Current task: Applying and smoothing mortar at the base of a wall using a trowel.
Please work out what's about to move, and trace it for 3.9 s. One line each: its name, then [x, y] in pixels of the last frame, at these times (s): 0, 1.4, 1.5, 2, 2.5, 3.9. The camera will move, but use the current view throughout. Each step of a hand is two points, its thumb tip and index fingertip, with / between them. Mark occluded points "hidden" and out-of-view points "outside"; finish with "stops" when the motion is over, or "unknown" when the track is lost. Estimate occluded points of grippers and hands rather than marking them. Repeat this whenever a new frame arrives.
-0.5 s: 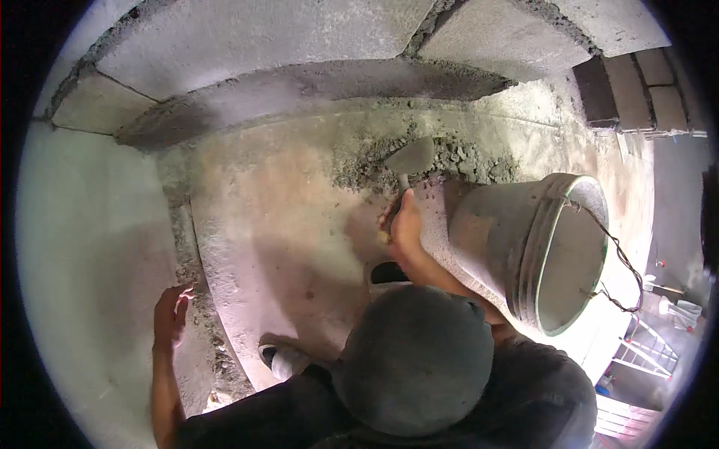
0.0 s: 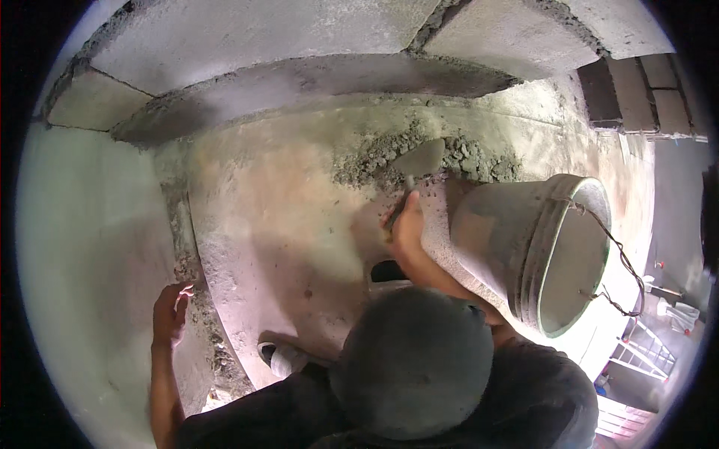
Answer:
steel trowel with black and yellow handle: [416, 166] [420, 128] [430, 156] [426, 163] [295, 181] [314, 174]
left hand: [185, 290]/[188, 280] [188, 282]/[192, 273] [188, 285]/[192, 277] [191, 274]/[193, 265] [198, 261]/[197, 253] [188, 163]/[171, 154]
right hand: [414, 186]/[394, 197] [428, 152]/[407, 161] [430, 175]/[409, 182] [423, 185]/[407, 192] [325, 194]/[339, 186] [429, 262]/[429, 256]

